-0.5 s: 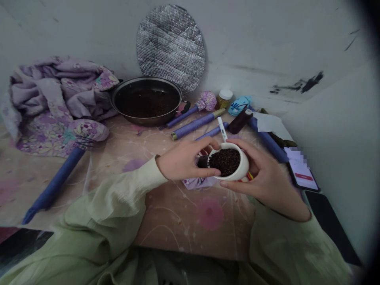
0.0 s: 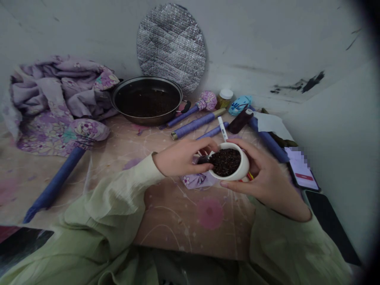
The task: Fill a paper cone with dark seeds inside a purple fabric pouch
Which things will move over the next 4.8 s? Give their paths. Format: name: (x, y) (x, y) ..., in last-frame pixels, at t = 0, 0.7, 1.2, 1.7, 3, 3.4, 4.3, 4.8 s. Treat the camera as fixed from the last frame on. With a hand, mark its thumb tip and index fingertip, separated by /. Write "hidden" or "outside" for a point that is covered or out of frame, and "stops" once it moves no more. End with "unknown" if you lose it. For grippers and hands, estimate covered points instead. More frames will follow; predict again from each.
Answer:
left hand: (212, 167)/(217, 153) (204, 158)/(219, 158) (204, 159)/(221, 156) (205, 158)/(221, 157) (198, 149)/(199, 150) (176, 139)/(180, 137) (213, 174)/(212, 161) (212, 171)/(218, 154)

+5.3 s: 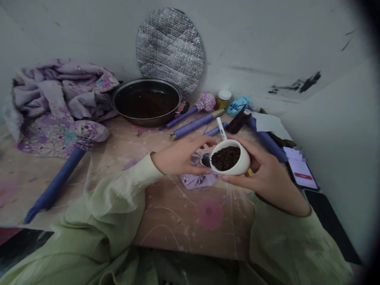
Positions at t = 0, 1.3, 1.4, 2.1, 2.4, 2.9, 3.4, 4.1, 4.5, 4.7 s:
left hand: (212, 175)/(221, 147) (203, 158)/(218, 157) (202, 158)/(217, 158) (206, 158)/(222, 154) (202, 158)/(217, 158) (220, 172)/(218, 151) (209, 162)/(218, 153) (205, 155)/(220, 158) (203, 155)/(220, 155) (202, 155)/(216, 158)

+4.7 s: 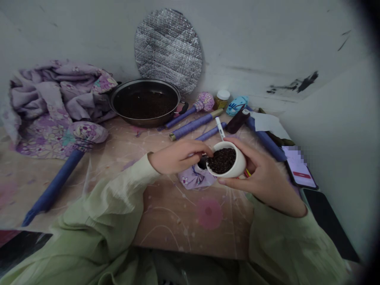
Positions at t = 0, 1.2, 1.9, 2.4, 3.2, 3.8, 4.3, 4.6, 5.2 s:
left hand: (200, 155)/(215, 158) (204, 158)/(221, 155) (213, 164)/(213, 164) (213, 161)/(212, 162) (211, 165)/(212, 166) (207, 158)/(208, 161) (154, 132)/(155, 134) (199, 170)/(207, 150) (210, 174)/(219, 156)

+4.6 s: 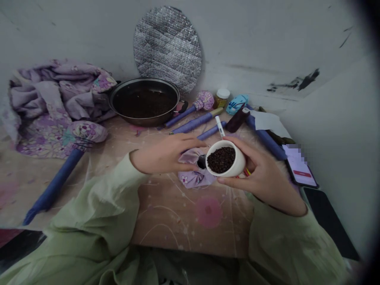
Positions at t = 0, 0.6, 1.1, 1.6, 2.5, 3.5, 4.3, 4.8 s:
left hand: (199, 169)/(207, 149) (209, 173)/(218, 155) (208, 176)/(217, 171) (204, 170)/(208, 168) (205, 176)/(215, 173) (203, 175)/(214, 173) (202, 169)/(212, 169) (201, 168)/(208, 170)

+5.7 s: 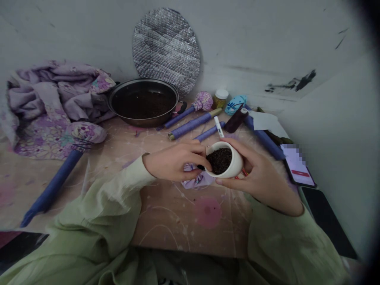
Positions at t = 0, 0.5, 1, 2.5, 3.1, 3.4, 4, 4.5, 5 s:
left hand: (201, 172)/(211, 173) (200, 160)/(214, 155) (201, 160)/(213, 157) (202, 157)/(213, 157) (201, 158)/(213, 156) (201, 159)/(211, 160) (214, 171)/(216, 156) (211, 163)/(209, 155) (201, 154)/(211, 158)

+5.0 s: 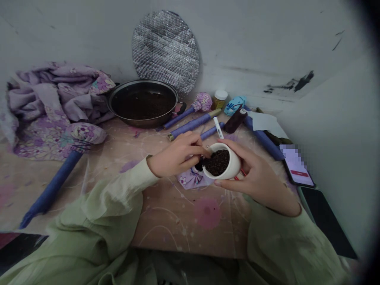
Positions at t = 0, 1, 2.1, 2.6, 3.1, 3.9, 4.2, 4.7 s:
left hand: (200, 155)/(211, 159) (215, 171)/(217, 153) (202, 157)/(214, 158) (201, 156)/(212, 160) (201, 157)/(212, 161) (213, 171)/(212, 159) (216, 173)/(210, 158) (202, 156)/(215, 156)

